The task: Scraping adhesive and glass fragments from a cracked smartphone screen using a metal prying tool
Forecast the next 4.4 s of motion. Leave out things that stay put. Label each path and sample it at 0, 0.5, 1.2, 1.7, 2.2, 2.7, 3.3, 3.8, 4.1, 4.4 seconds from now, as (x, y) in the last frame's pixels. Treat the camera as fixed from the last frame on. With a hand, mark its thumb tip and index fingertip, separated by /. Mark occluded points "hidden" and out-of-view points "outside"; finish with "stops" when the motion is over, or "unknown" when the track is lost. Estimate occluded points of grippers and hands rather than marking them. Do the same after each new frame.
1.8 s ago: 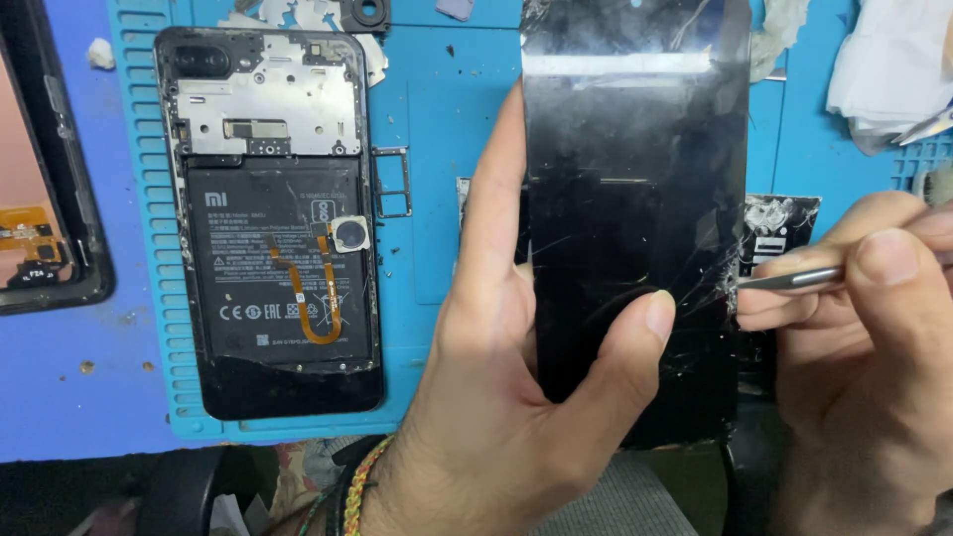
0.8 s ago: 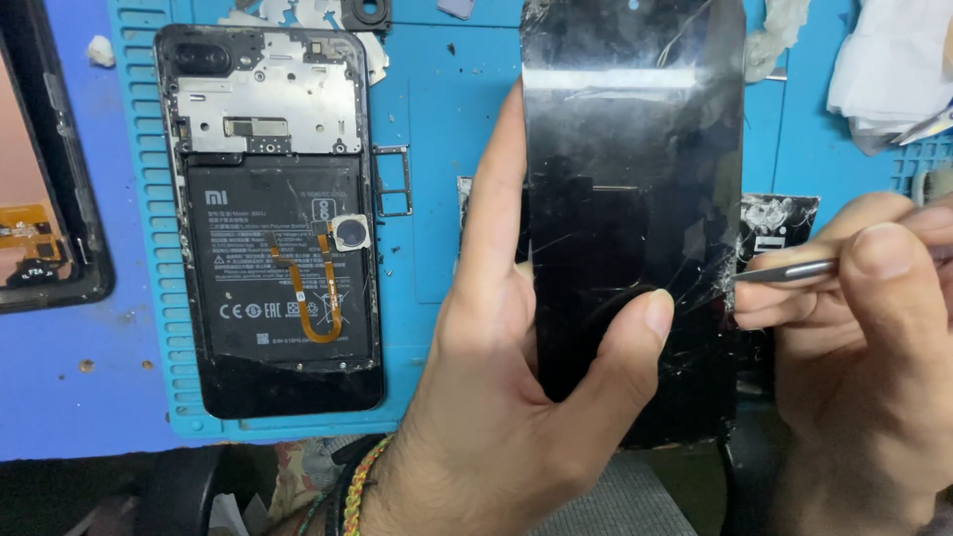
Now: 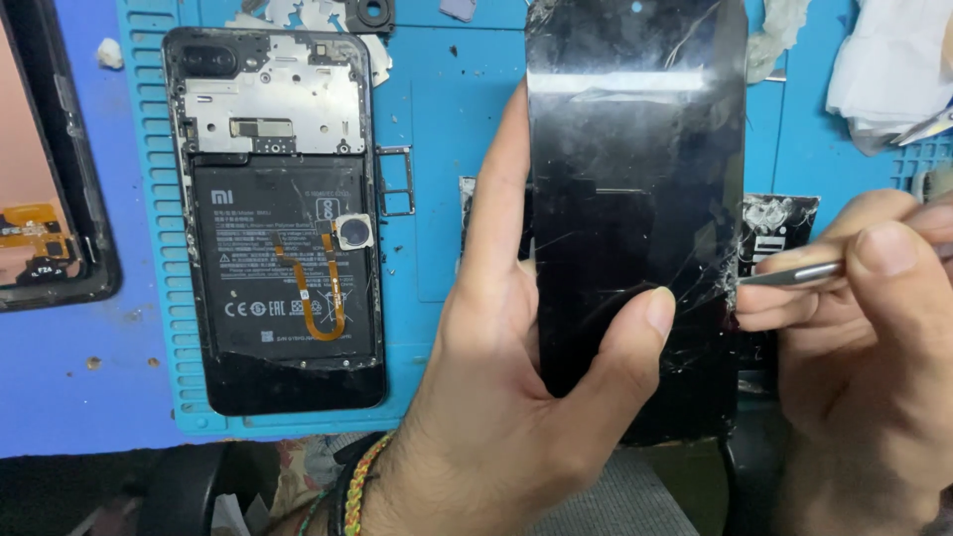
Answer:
silver metal scalpel prying tool: (879, 264) (877, 265) (875, 267) (874, 265) (878, 278) (876, 262) (878, 259) (900, 264) outside (915, 337)
left hand: (662, 296)/(549, 78) (661, 296)/(551, 76) (662, 297)/(548, 85) (659, 297)/(542, 89) (659, 292)/(541, 82) (661, 296)/(544, 82) (664, 295)/(543, 80) (666, 287)/(533, 80) (666, 292)/(530, 74) (672, 306)/(529, 61)
right hand: (868, 233)/(876, 235) (867, 242)/(883, 220) (851, 242)/(885, 222) (853, 238)/(883, 224) (854, 244)/(894, 231) (864, 232)/(892, 219) (879, 223)/(904, 210) (910, 230)/(905, 235) outside (785, 318)/(768, 272)

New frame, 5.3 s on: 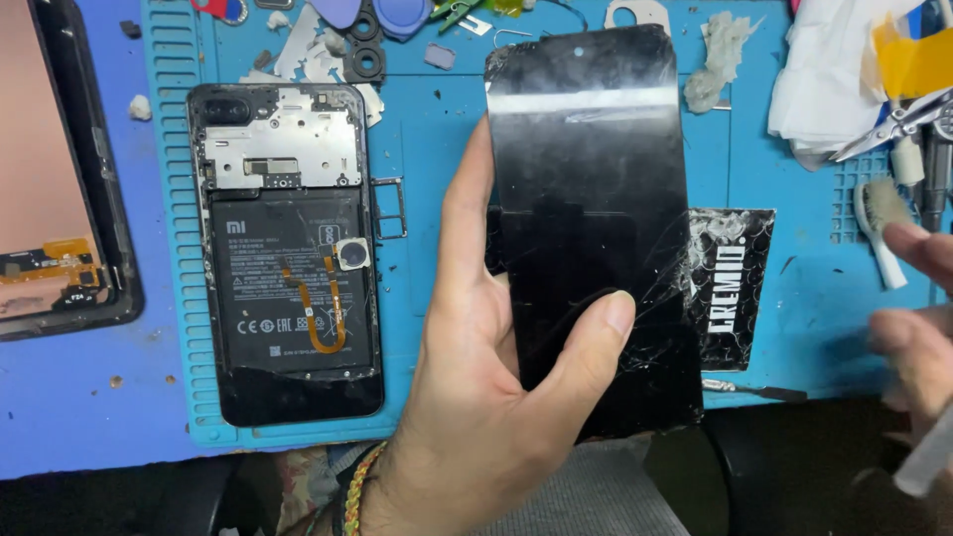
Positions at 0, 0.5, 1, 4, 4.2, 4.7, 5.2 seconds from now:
silver metal scalpel prying tool: (938, 444) (828, 319) (875, 267) (935, 372) (887, 288) (852, 264) (835, 268)
right hand: (890, 318)/(884, 248) (706, 304)/(704, 278) (765, 213)/(759, 225) (943, 376)/(903, 399) (905, 290)/(891, 285) (877, 251)/(875, 236) (845, 243)/(823, 231)

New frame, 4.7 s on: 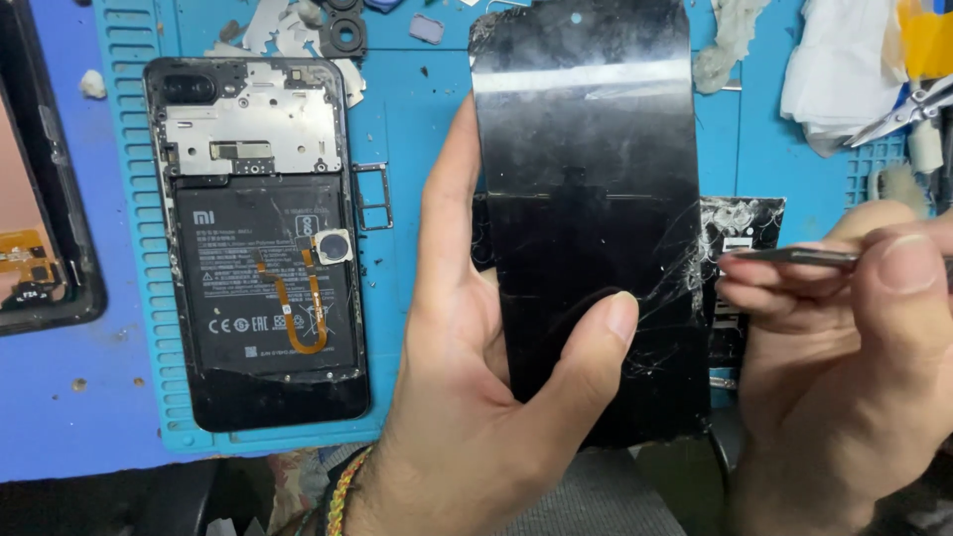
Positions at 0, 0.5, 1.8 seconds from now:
silver metal scalpel prying tool: (867, 261) (848, 265) (843, 258)
right hand: (897, 248)/(892, 230) (860, 238)/(835, 225) (845, 227)/(855, 222)

